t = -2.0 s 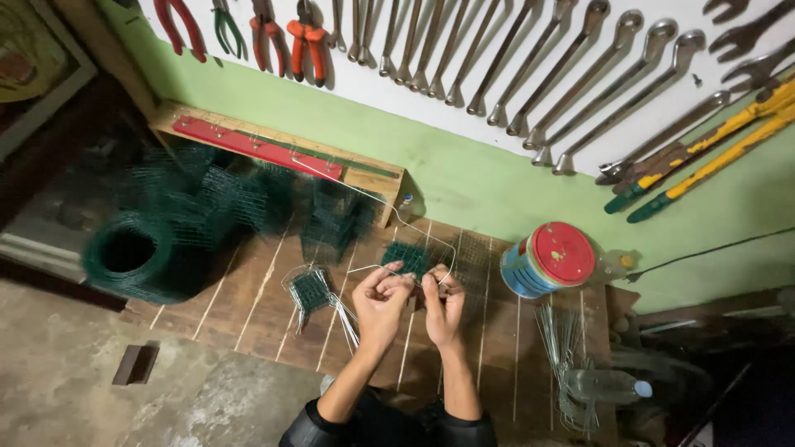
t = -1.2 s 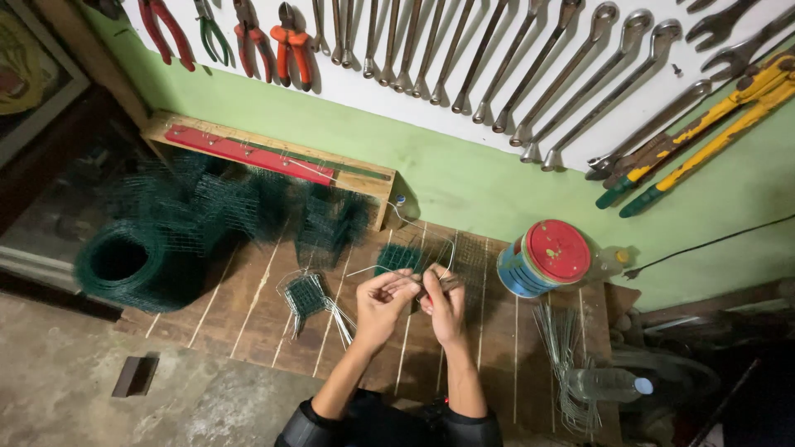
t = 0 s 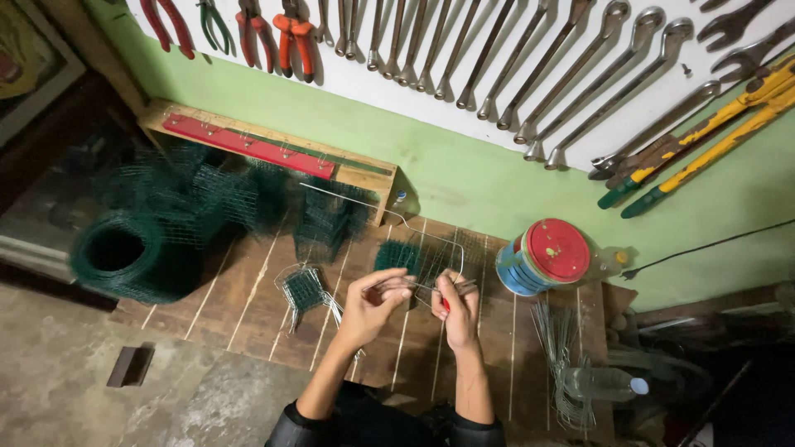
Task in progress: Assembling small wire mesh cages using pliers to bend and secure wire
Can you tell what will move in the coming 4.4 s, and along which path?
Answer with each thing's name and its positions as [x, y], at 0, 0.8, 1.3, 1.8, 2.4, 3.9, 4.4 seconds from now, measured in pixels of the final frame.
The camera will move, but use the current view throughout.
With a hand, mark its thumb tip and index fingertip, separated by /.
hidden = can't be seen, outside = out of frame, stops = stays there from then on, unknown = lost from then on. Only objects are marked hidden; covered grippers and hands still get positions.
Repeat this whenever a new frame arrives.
left hand: [406, 294]/[405, 270] [402, 294]/[394, 274] [393, 288]/[382, 288] [406, 301]/[405, 279] [396, 292]/[389, 284] [388, 287]/[376, 288] [386, 286]/[373, 274]
right hand: [444, 277]/[439, 288] [441, 283]/[434, 296] [433, 290]/[426, 298] [454, 286]/[446, 283] [437, 290]/[431, 304] [441, 287]/[433, 297] [436, 287]/[429, 290]

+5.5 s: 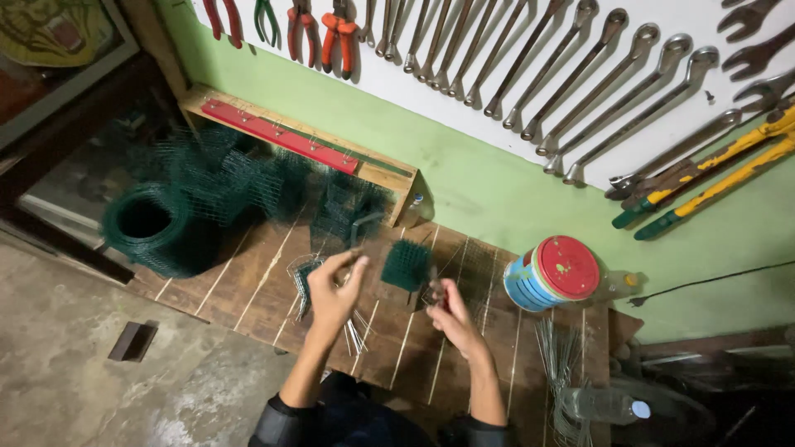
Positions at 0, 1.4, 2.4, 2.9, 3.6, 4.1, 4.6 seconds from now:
bent wire frame with mesh attached: [358, 241] [328, 251] [316, 268] [307, 273] hidden hidden hidden
small red-handled pliers: [434, 296] [385, 309] stops
left hand: [364, 262]/[359, 248] [317, 268]/[311, 254] [299, 299]/[295, 265] [300, 309]/[289, 288] [312, 304]/[307, 279] [367, 303]/[363, 285] [365, 297]/[359, 288]
right hand: [428, 309]/[431, 288] [363, 283]/[359, 266] [336, 308]/[341, 286] [339, 305]/[352, 291] [370, 293]/[381, 278] [397, 292]/[405, 285] [383, 306]/[388, 298]

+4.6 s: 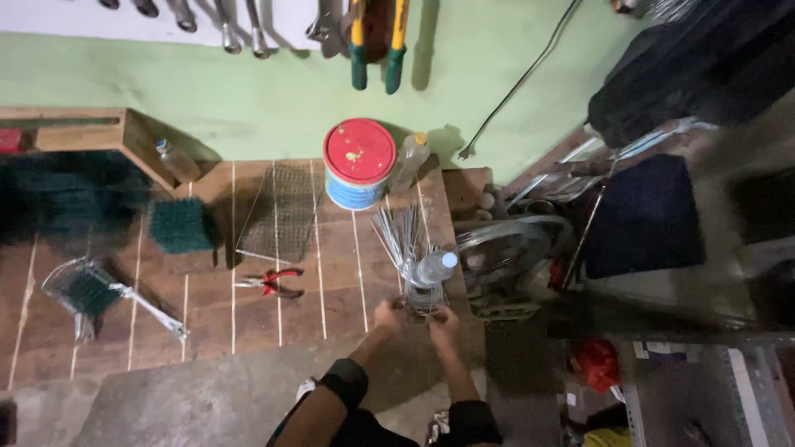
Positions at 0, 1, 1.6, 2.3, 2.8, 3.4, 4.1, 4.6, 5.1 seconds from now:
U-shaped bent wire frame: [420, 304] [429, 296] [389, 252] [388, 256] [385, 261] [384, 266] [408, 270] [433, 268] [440, 275]
small green wire mesh square: hidden hidden hidden hidden hidden [475, 264] [425, 280] [434, 279] [440, 282]
left hand: [410, 306]/[402, 296] [415, 308]/[423, 279] [384, 271]/[382, 243] [382, 268]/[380, 240] [377, 278]/[375, 251] [373, 283]/[374, 256] [394, 280]/[397, 249] [407, 279]/[410, 247] [414, 281]/[419, 252]
right hand: [429, 315]/[432, 305] [447, 321]/[450, 306] [432, 287]/[463, 253] [435, 279]/[462, 235] [442, 276]/[463, 235] [457, 265]/[489, 247] [435, 288]/[440, 272] [460, 279]/[462, 268] [474, 287]/[486, 275]

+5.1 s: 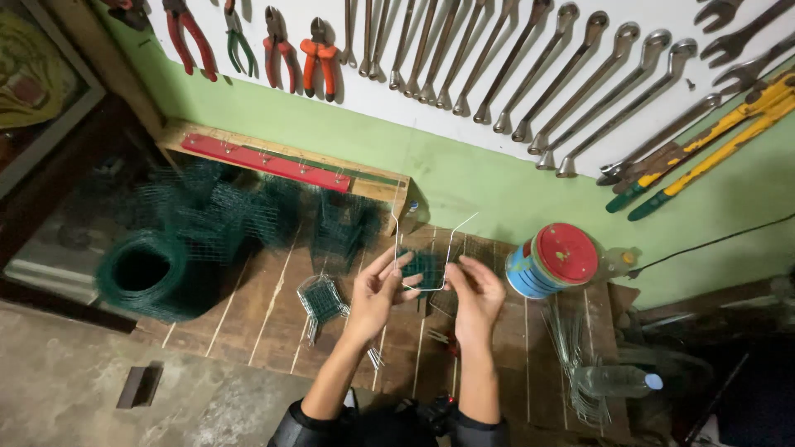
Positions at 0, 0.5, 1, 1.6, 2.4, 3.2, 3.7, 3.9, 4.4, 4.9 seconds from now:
U-shaped bent wire frame: [420, 263] [430, 261] [428, 256] [419, 261] [421, 277] [419, 286] [417, 277] [413, 272] [412, 270] [420, 263]
small green wire mesh square: [421, 269] [432, 268] [426, 268] [419, 269] [419, 280] [411, 295] [407, 293] [405, 286] [409, 276] [418, 268]
left hand: [397, 270]/[398, 246] [409, 273]/[406, 245] [400, 258]/[407, 234] [404, 269]/[397, 238] [403, 296]/[398, 243] [395, 307]/[414, 264] [386, 303]/[409, 263] [388, 300]/[409, 261] [393, 289]/[392, 245] [405, 282]/[396, 233]
right hand: [452, 270]/[460, 258] [464, 268]/[473, 250] [453, 270]/[459, 256] [443, 271]/[463, 241] [476, 270]/[468, 251] [430, 250]/[430, 225] [419, 254]/[431, 241] [417, 255]/[431, 240] [466, 232]/[474, 212] [447, 266]/[452, 248]

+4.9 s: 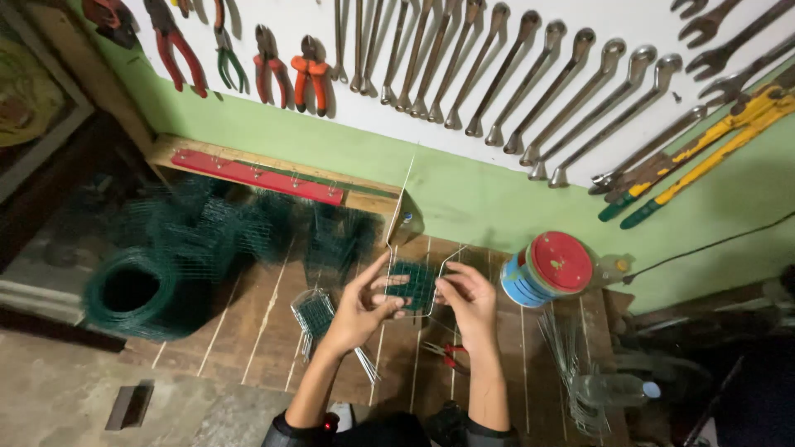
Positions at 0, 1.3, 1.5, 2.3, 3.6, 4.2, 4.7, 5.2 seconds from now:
U-shaped bent wire frame: [412, 282] [437, 268] [438, 268] [449, 263] [441, 268] [439, 267] [430, 260] [421, 263]
small green wire mesh square: [411, 287] [430, 276] [434, 277] [442, 272] [434, 274] [433, 275] [420, 270] [415, 274]
left hand: [398, 301]/[388, 251] [435, 289]/[422, 253] [449, 303]/[424, 253] [451, 299]/[426, 248] [454, 294]/[435, 251] [450, 295]/[429, 246] [435, 292]/[412, 240] [430, 290]/[411, 244]
right hand: [440, 283]/[445, 265] [465, 279]/[466, 268] [465, 279]/[466, 268] [483, 271]/[480, 265] [476, 274]/[475, 267] [480, 278]/[472, 268] [469, 272]/[459, 256] [458, 269]/[455, 252]

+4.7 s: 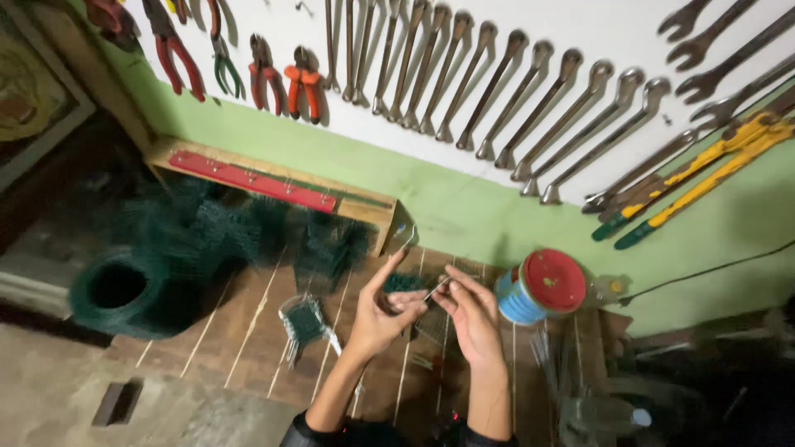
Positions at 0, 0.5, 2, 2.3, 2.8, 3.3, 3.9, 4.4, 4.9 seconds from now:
U-shaped bent wire frame: [417, 273] [409, 276] [413, 275] [411, 274] [415, 279] [414, 281] [411, 285] stops
left hand: [420, 307]/[400, 253] [415, 304]/[398, 257] [415, 309]/[399, 252] [417, 310]/[400, 254] [421, 313]/[403, 258] [419, 317]/[403, 263] [414, 320]/[394, 267] [417, 323]/[395, 274] [414, 318]/[389, 270]
right hand: [457, 287]/[448, 269] [446, 284]/[444, 265] [452, 299]/[449, 286] [456, 301]/[448, 285] [458, 301]/[449, 284] [466, 298]/[449, 289] [449, 303]/[474, 283] [444, 303]/[471, 284] [451, 308]/[461, 284]

